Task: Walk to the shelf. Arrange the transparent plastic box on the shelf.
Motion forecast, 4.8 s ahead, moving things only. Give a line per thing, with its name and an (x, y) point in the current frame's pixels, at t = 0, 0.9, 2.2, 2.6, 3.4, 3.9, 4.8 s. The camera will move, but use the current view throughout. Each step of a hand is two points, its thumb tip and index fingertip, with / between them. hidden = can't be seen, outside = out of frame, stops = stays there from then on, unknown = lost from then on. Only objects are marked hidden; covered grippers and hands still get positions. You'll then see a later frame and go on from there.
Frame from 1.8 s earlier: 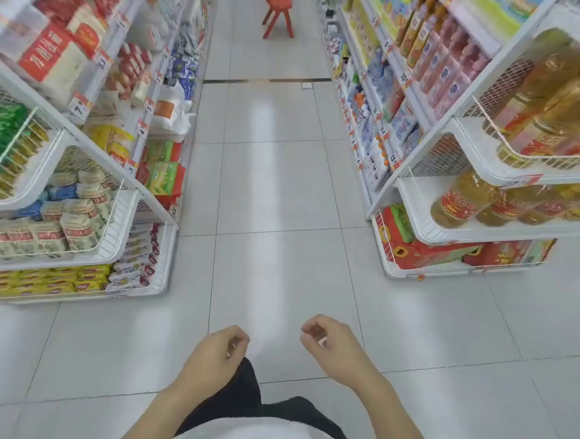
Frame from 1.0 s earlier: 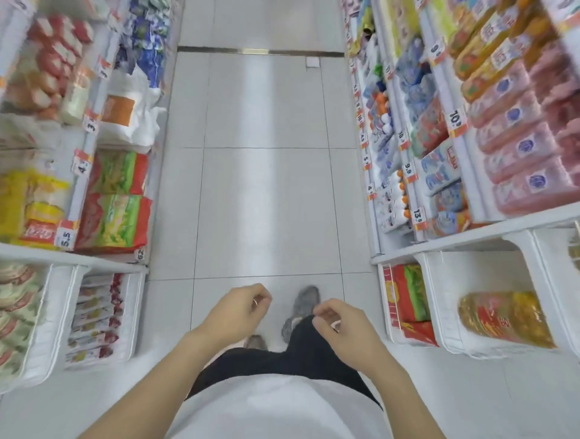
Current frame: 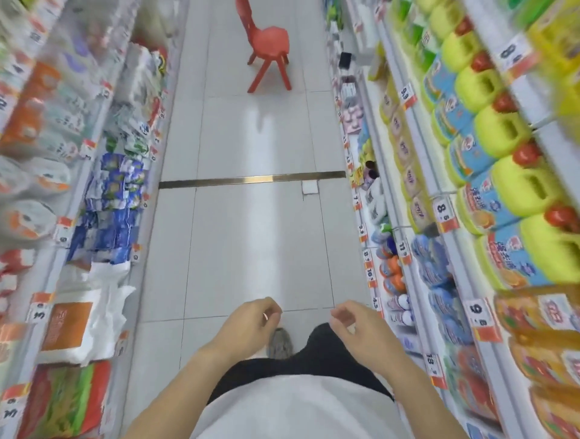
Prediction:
left hand: (277, 314)/(280, 319) (289, 35)/(291, 41) outside outside outside outside outside
right hand: (333, 321)/(331, 319) (319, 24)/(317, 25) outside outside outside outside outside

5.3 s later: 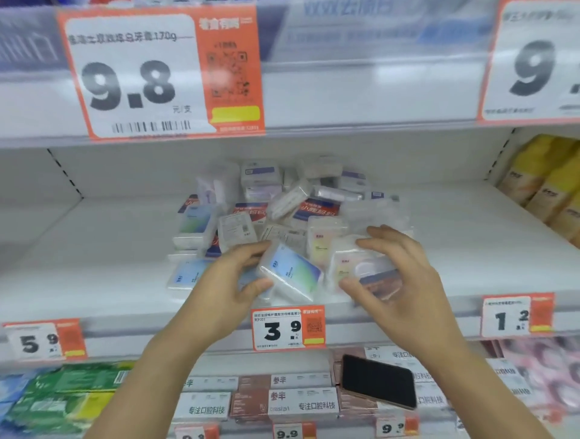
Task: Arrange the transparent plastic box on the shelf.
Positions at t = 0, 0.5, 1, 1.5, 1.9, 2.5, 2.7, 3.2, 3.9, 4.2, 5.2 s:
red and blue floss box: (367, 272) (371, 263) (443, 257) (478, 243) (547, 258) (527, 262) (520, 263) stops
clear wrapped multipack of floss boxes: (376, 215) (376, 215) (376, 215) (376, 215) (389, 222) (415, 209) (410, 234) (135, 233) (46, 274) (78, 281) (68, 283)
clear floss box with pink label: (237, 232) (237, 232) (237, 232) (237, 232) (237, 232) (237, 232) (237, 232) (237, 232) (237, 232) (227, 224) (208, 212)
clear floss box with blue-green label: (291, 272) (302, 277) (301, 282) stops
left hand: (269, 280)/(273, 243) (312, 257)/(314, 217) (335, 266)/(322, 233) (393, 308)/(398, 281) (403, 250)/(382, 208) (405, 218)/(398, 182) (362, 219)/(382, 219) (150, 234)/(106, 195) (62, 252)/(5, 252) (65, 250)/(37, 250) (181, 202)/(176, 189)
right hand: (343, 282)/(356, 245) (366, 271)/(383, 236) (452, 243)/(467, 232) (502, 240)/(540, 229) (554, 246)/(574, 230) (505, 230)/(512, 213) (412, 253)/(414, 218) (281, 265)/(292, 224) (259, 254)/(257, 241) (201, 239)/(202, 212) (201, 227)/(200, 187)

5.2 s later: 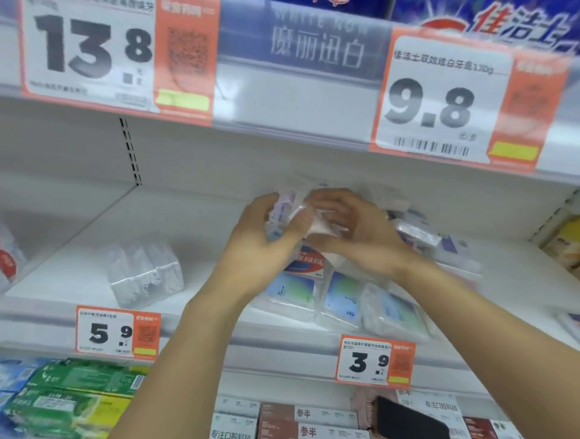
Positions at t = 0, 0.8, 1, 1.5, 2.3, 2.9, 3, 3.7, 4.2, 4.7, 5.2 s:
clear multipack with purple label: (288, 201) (291, 199) (288, 186) (185, 186) (154, 217) stops
red and blue floss box: (259, 213) (259, 213) (259, 213) (259, 213) (257, 214) (348, 230) (403, 250) outside outside stops
red and blue floss box: (453, 247) (453, 247) (453, 247) (453, 247) (453, 247) (453, 247) (453, 247) (453, 247) (450, 249) (488, 251) (525, 270)
red and blue floss box: (398, 245) (398, 245) (398, 245) (398, 245) (398, 245) (398, 245) (398, 245) (398, 245) (413, 246) (416, 250) (526, 254)
clear floss box with pink label: (313, 226) (316, 274) (335, 287) stops
left hand: (305, 213)/(288, 198) (314, 248)/(294, 236) (281, 215)/(270, 214) (193, 199)/(147, 161) (174, 244)/(165, 232) (340, 244)/(328, 211) (396, 258)/(381, 224) (462, 334)/(449, 295) (420, 253)/(404, 231) (423, 268)/(398, 243) (524, 281)/(505, 240)
right hand: (308, 240)/(308, 201) (286, 214)/(291, 174) (281, 178)/(298, 165) (267, 191)/(268, 183) (242, 228)/(269, 215) (353, 220)/(356, 199) (403, 259)/(407, 225) outside (449, 263)/(460, 236) (493, 259)/(504, 244) outside/(561, 270)

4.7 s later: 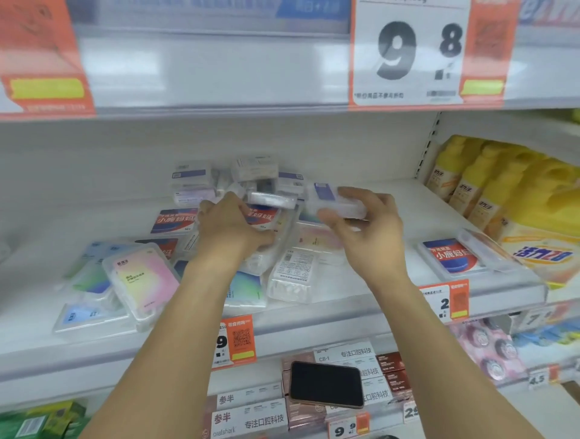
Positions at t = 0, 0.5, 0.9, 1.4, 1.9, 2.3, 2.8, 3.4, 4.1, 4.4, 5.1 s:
red and blue floss box: (333, 201) (362, 212) (481, 220) (450, 220) (436, 217) (425, 216) stops
red and blue floss box: (261, 217) (302, 201) (429, 248) (448, 258) (423, 256) (423, 256) (423, 256) (423, 256) hidden hidden hidden
red and blue floss box: (272, 199) (272, 199) (272, 199) (272, 199) (287, 211) (267, 207) (235, 201) (416, 225) (419, 248) stops
red and blue floss box: (290, 181) (290, 181) (290, 181) (290, 181) (290, 181) (290, 181) (284, 183) (490, 183) (452, 218) (436, 232) (436, 232)
clear floss box with pink label: (142, 281) (142, 281) (142, 281) (142, 281) (142, 281) (142, 281) (142, 281) (142, 281) (142, 281) (128, 268) (95, 240)
clear floss box with blue-green label: (93, 276) (93, 276) (93, 276) (93, 276) (93, 276) (93, 276) (93, 276) (93, 276) (93, 276) (97, 277) (106, 278)
clear floss box with blue-green label: (258, 261) (258, 261) (258, 261) (258, 261) (258, 261) (258, 261) (258, 261) (258, 261) (258, 261) (248, 251) (251, 248)
left hand: (275, 233)/(249, 213) (323, 227)/(299, 189) (452, 251)/(417, 230) (444, 256)/(411, 241) (303, 229)/(295, 210) (260, 189)/(261, 200) (210, 183)/(222, 197) (419, 223)/(417, 227) (358, 245)/(345, 235) (253, 288)/(244, 245) (127, 237)/(111, 209)
right hand: (323, 209)/(338, 191) (396, 193)/(382, 205) (489, 204)/(519, 203) (457, 240)/(474, 224) (398, 211)/(395, 208) (298, 211)/(298, 191) (277, 192)/(285, 182) (493, 181)/(498, 179) (410, 203)/(405, 201) (236, 267)/(247, 229) (244, 267)/(238, 234)

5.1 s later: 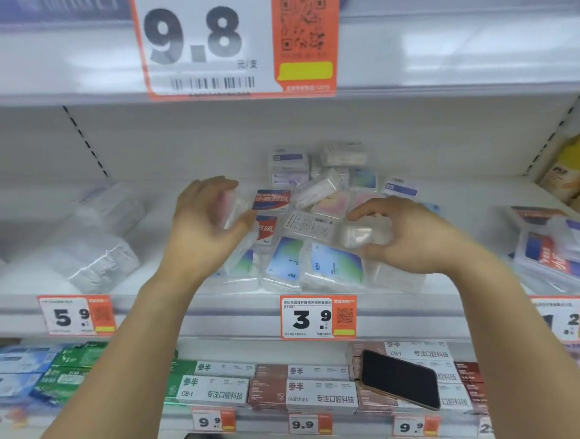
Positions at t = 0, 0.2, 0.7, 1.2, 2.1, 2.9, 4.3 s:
red and blue floss box: (272, 200) (272, 200) (272, 200) (272, 200) (270, 191) (274, 170) hidden
red and blue floss box: (264, 230) (264, 230) (264, 230) (261, 224) (269, 213) (266, 189) hidden
clear floss box with pink label: (228, 210) (220, 216) (209, 225) (217, 226) (205, 217) (226, 214) (272, 209)
clear floss box with blue-green label: (233, 244) (234, 245) (225, 257) (219, 256) (199, 245) (219, 244) (254, 237)
clear floss box with blue-green label: (364, 233) (309, 262) (296, 258) (296, 258) (296, 258) (296, 258) (342, 244)
left hand: (255, 210)/(238, 185) (242, 221)/(226, 194) (231, 250)/(211, 199) (223, 250)/(203, 201) (183, 228)/(182, 202) (210, 225)/(211, 198) (357, 242)/(347, 220)
right hand: (352, 250)/(345, 218) (303, 289)/(296, 233) (286, 220)/(278, 201) (256, 254)/(254, 213) (268, 216)/(265, 195) (264, 195)/(267, 159) (461, 206)/(456, 186)

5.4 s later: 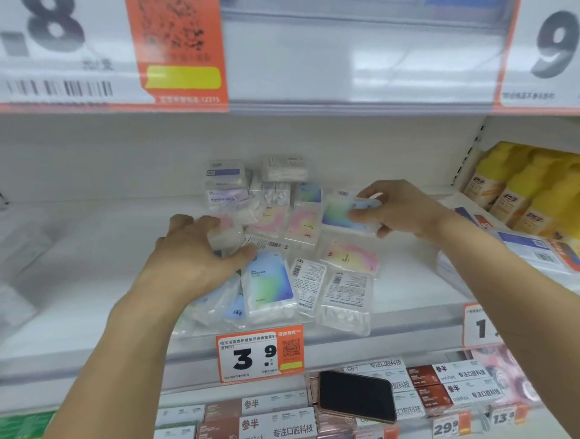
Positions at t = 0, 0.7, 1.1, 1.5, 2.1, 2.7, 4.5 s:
red and blue floss box: hidden (450, 225) (450, 225) (450, 225) hidden hidden (475, 232)
clear floss box with pink label: (227, 234) (211, 234) (216, 230) (212, 232) (222, 225) hidden (211, 232)
clear floss box with blue-green label: hidden (202, 262) (193, 264) (213, 269) hidden hidden hidden
clear floss box with blue-green label: (351, 214) (279, 225) (279, 225) (279, 225) (279, 225) hidden hidden
clear floss box with pink label: (345, 300) (354, 266) (322, 264) (318, 260) stops
clear floss box with pink label: (304, 226) (314, 224) (320, 222) (327, 220) (287, 162) (281, 228) hidden
left hand: (256, 246)/(224, 216) (228, 289)/(205, 234) (210, 228)/(185, 225) (222, 233)/(186, 220) (236, 232)/(222, 213) (257, 235)/(244, 200) (372, 197)/(360, 202)
right hand: (346, 212)/(356, 202) (352, 259)/(342, 247) (306, 286)/(300, 271) (300, 239)/(307, 204) (282, 170)/(284, 148) (245, 181)/(248, 163) (466, 231)/(498, 223)

